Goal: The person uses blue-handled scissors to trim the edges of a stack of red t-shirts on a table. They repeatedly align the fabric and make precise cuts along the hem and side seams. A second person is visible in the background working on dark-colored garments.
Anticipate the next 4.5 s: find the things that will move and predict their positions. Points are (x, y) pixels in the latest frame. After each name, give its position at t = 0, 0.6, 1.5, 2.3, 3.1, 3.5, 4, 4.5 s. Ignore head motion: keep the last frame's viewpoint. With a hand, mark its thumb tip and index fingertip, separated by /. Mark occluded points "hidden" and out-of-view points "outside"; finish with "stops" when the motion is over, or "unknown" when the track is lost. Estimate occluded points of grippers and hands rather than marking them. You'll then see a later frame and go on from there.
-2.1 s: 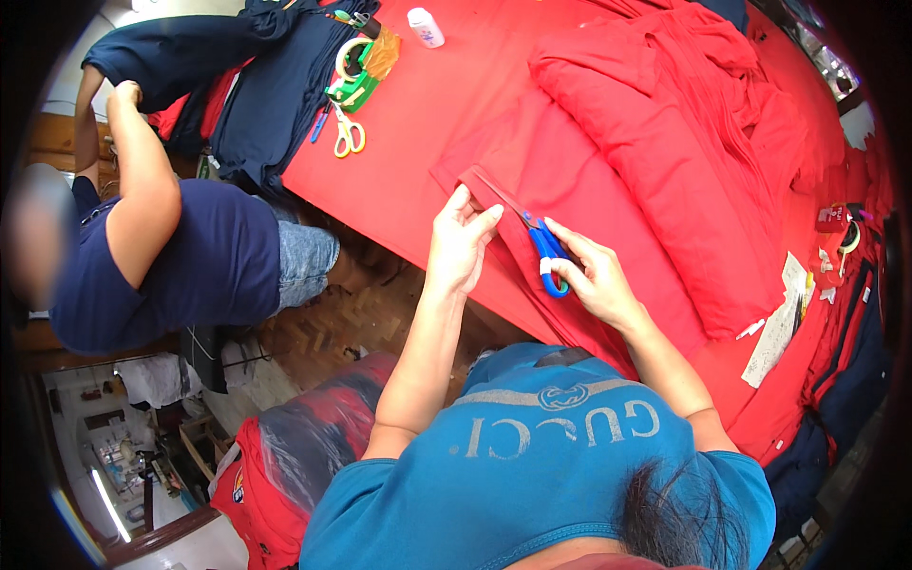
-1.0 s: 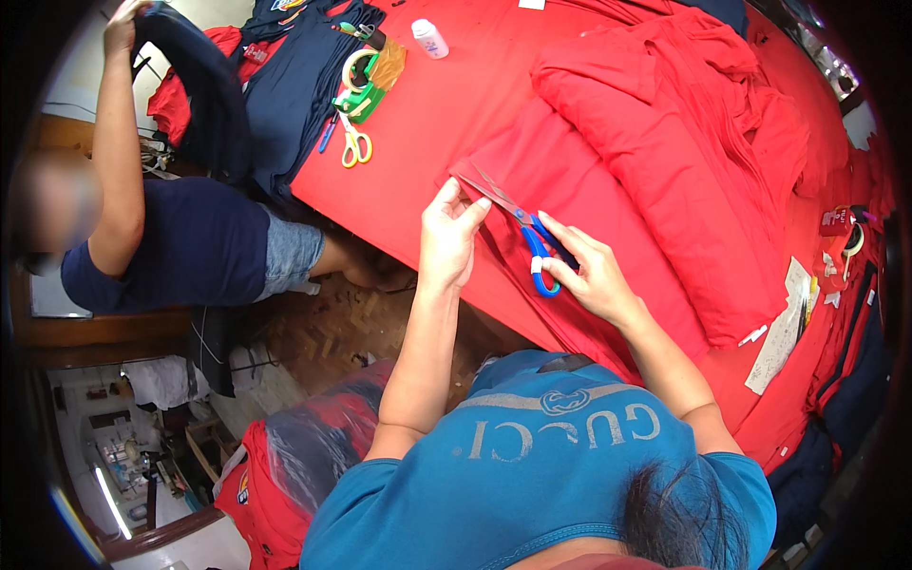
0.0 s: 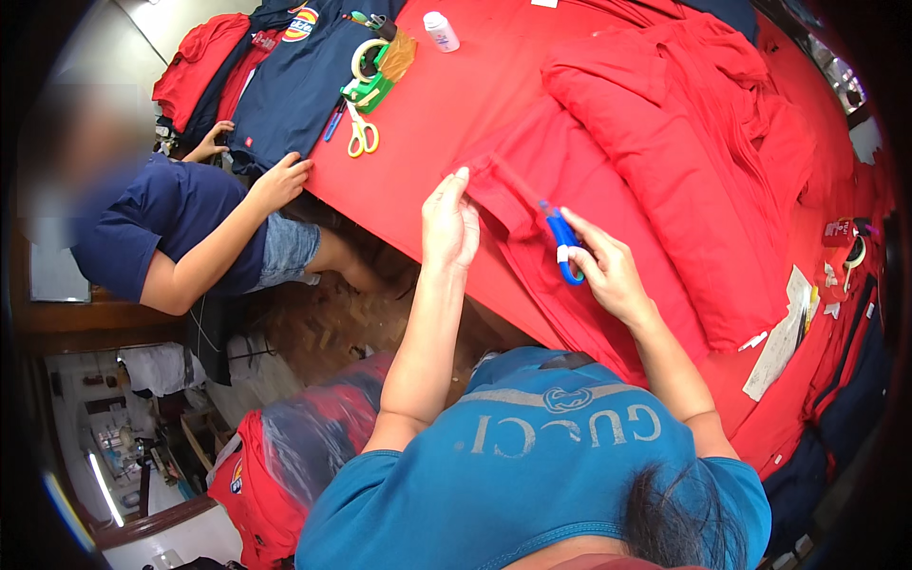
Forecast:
blue-handled scissors: (551, 217) (540, 212) (623, 355) (803, 321) (682, 376) (679, 374) (611, 409) (802, 260)
stack of red t-shirts: (638, 185) (636, 185) (638, 215) (625, 252) (642, 259) (648, 280) (654, 238) (665, 244)
left hand: (464, 174)/(467, 165) (489, 185)/(493, 175) (532, 278)/(530, 268) (534, 351)/(534, 355) (625, 395)/(610, 388) (614, 398)/(609, 402) (617, 397)/(617, 389) (605, 379)/(596, 365)
right hand: (569, 252)/(566, 211) (560, 251)/(555, 208) (628, 396)/(642, 347) (776, 345)/(800, 328) (675, 400)/(687, 369) (672, 403)/(682, 369) (635, 415)/(623, 399) (782, 265)/(799, 254)

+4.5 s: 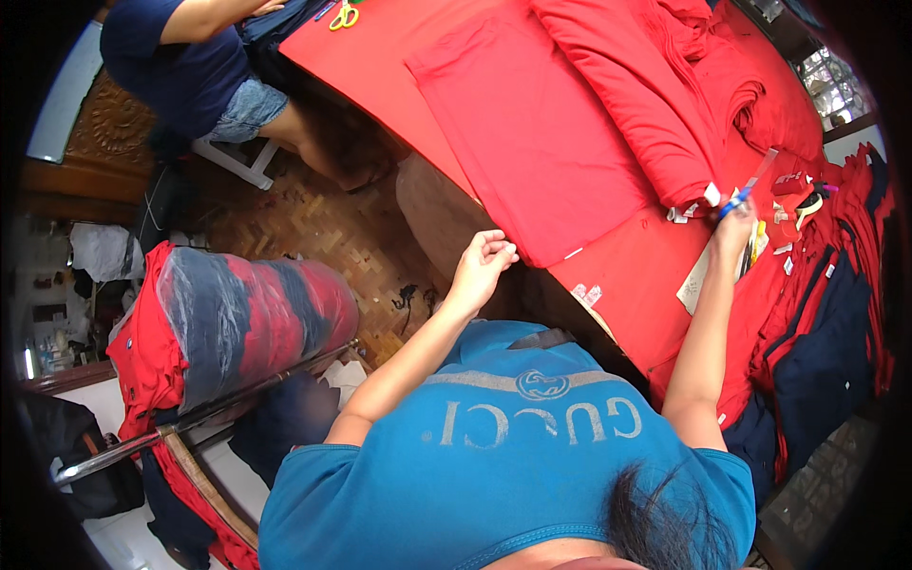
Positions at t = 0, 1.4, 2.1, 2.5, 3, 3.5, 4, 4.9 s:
blue-handled scissors: (745, 192) (558, 274) (551, 260) (547, 250) (542, 229) (531, 208) (522, 195) (527, 230)
left hand: (511, 245)/(505, 236) (526, 229)/(537, 217) (534, 238)/(535, 208) (528, 222)/(531, 196) (519, 204)/(523, 176) (508, 181)/(512, 162) (495, 162)/(498, 143) (434, 57)/(439, 60)
right hand: (722, 191)/(743, 189) (559, 317)/(565, 279) (559, 302)/(564, 262) (560, 288)/(560, 249) (555, 266)/(553, 226) (546, 249)/(542, 214) (531, 235)/(538, 195) (540, 271)/(541, 218)

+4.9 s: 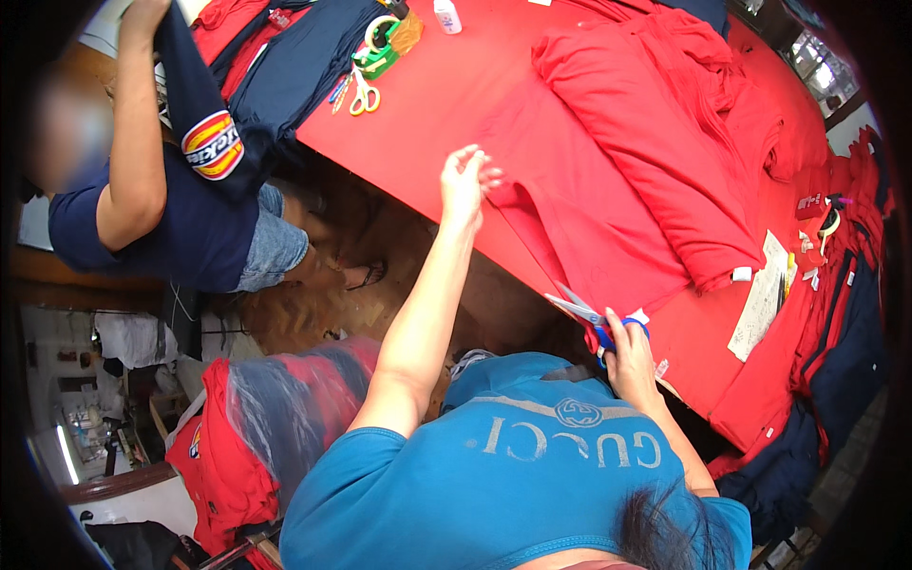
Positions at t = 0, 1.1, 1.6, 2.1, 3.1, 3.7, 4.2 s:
blue-handled scissors: (598, 321) (779, 294) (779, 303) stops
stack of red t-shirts: (627, 171) (657, 143) (662, 143) (646, 124) (614, 183) (634, 182) (648, 249)
left hand: (477, 150)/(480, 149) (620, 135)/(606, 86) (663, 212)/(655, 160) (633, 179)/(602, 142) (589, 300)/(591, 276) (630, 299)/(623, 287) (614, 379)/(617, 270)
right hand: (612, 352)/(611, 310) (776, 314)/(786, 307) (706, 154)/(727, 132) (642, 131)/(649, 102) (625, 257)/(610, 250) (745, 233)/(744, 224) (682, 233)/(660, 214)

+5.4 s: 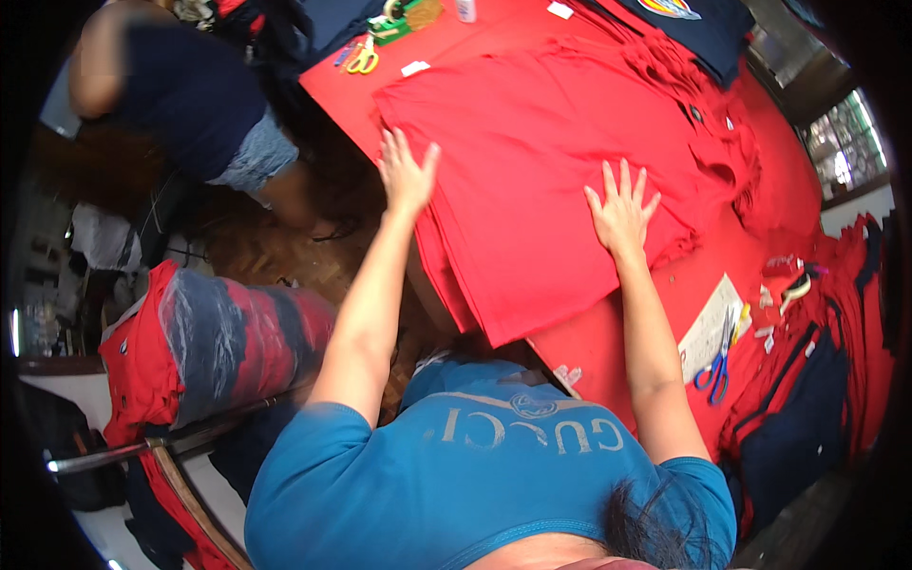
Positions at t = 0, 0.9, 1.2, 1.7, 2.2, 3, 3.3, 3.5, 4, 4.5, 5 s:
blue-handled scissors: (721, 355) (725, 352) (725, 351) (609, 312) (639, 104) (518, 336) (448, 312) (582, 164) (740, 288) (531, 302) (454, 342)
stack of red t-shirts: (542, 171) (538, 208) (534, 188) (530, 177) (528, 185) (530, 209) (515, 175) (510, 181) (535, 189) (535, 188) (524, 183)
left hand: (436, 147)/(395, 128) (481, 314)/(462, 312) (496, 342)/(486, 350) (488, 303)/(477, 300) (451, 288)/(455, 278) (490, 345)/(494, 349) (460, 315)/(470, 313) (463, 308)/(466, 301) (475, 294)/(466, 282) (486, 303)/(476, 307) (484, 361)/(491, 350)
right hand: (589, 189)/(609, 162) (715, 366)/(729, 358) (719, 369)/(736, 358) (610, 331)/(617, 288) (629, 118)/(639, 93) (537, 366)/(534, 319) (499, 334)/(466, 293) (576, 171)/(581, 142) (721, 293)/(737, 283) (533, 330)/(544, 290) (499, 368)/(469, 325)

